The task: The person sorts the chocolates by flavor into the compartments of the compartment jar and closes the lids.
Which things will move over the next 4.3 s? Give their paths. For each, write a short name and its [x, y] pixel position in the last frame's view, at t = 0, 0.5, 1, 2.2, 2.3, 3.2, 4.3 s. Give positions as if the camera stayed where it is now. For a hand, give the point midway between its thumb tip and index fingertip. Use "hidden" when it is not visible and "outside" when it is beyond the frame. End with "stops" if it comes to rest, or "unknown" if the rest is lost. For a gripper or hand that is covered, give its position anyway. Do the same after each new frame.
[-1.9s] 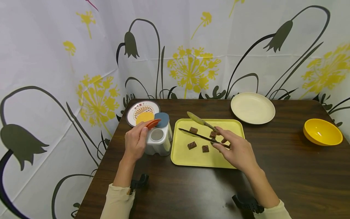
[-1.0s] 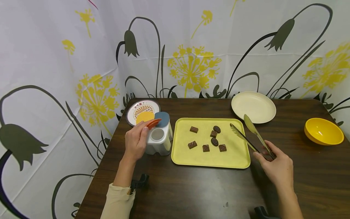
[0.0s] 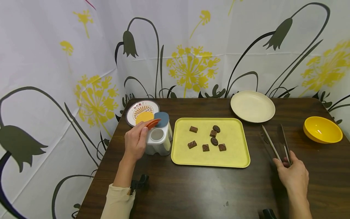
right hand: [274, 154] [274, 155] [272, 154] [276, 151] [278, 150] [217, 137] [158, 133]

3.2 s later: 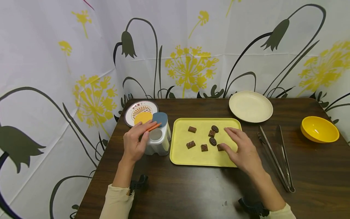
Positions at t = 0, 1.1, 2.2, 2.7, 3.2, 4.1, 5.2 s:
left hand: [145, 127] [147, 129] [150, 134] stops
right hand: [216, 137] [157, 133] [154, 138] stops

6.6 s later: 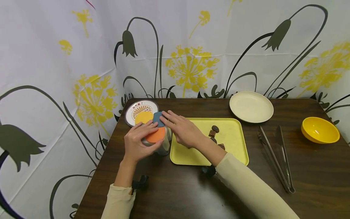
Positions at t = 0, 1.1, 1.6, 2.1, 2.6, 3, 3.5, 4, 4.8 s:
left hand: [154, 133] [151, 137] [148, 135] [146, 136] [153, 137] stops
right hand: [161, 124] [158, 127] [157, 130] [155, 136] stops

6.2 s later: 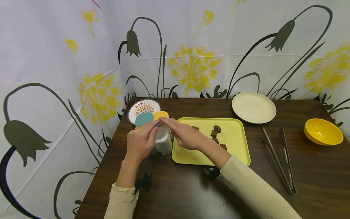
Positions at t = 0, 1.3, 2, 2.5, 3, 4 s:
right hand: [160, 125] [167, 134] [239, 137] [274, 144] [272, 148] [275, 150]

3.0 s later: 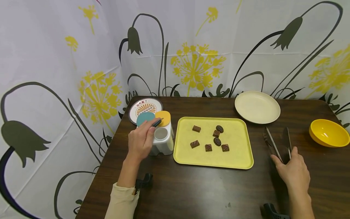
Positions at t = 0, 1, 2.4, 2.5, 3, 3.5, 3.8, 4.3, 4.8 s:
metal tongs: [283, 156] [289, 155] [247, 155] [247, 155] [247, 154] [246, 152] [243, 150] [227, 144] [206, 136]
square brown chocolate: [225, 148] [225, 148] [225, 148] [225, 148] [225, 147] [224, 145] [222, 142] [204, 139] [181, 132]
right hand: [275, 149] [279, 151] [238, 155] [237, 155] [236, 154] [237, 152] [235, 151] [219, 144] [198, 137]

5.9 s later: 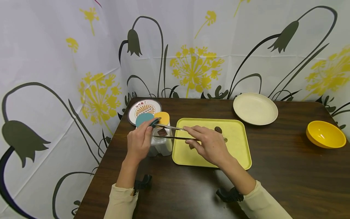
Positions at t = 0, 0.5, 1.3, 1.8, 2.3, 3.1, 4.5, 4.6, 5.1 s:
metal tongs: [186, 134] [188, 135] [223, 135] [226, 148] [226, 150] [227, 147] [192, 134] [190, 135] [186, 135]
square brown chocolate: [207, 148] [207, 148] [207, 148] [207, 148] [206, 148] [207, 144] [167, 134] [164, 134] [161, 135]
right hand: [178, 134] [179, 135] [215, 135] [216, 148] [217, 149] [219, 146] [184, 136] [182, 136] [178, 136]

